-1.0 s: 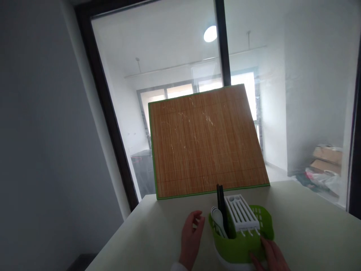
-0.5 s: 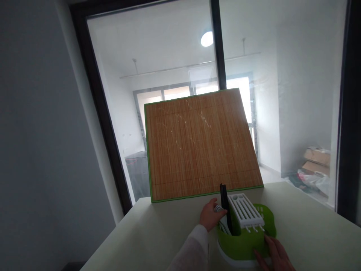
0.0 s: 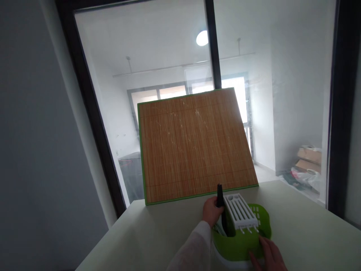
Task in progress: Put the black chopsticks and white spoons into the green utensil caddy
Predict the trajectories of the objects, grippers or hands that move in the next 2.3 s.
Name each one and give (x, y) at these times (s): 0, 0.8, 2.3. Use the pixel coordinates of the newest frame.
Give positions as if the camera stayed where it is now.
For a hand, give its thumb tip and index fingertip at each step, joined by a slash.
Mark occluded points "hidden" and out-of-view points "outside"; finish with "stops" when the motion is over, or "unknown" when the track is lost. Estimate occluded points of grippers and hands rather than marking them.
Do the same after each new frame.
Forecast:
bunch of black chopsticks: (222, 205) hidden (202, 197)

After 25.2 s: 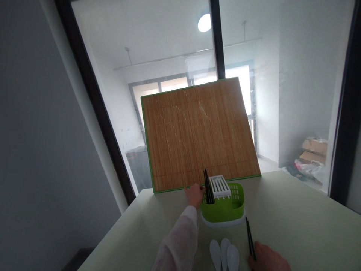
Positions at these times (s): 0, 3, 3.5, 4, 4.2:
left hand: (205, 188)/(203, 191) (204, 185)/(202, 185) (207, 191)/(206, 194) (200, 193)/(200, 192) (204, 228)/(205, 224)

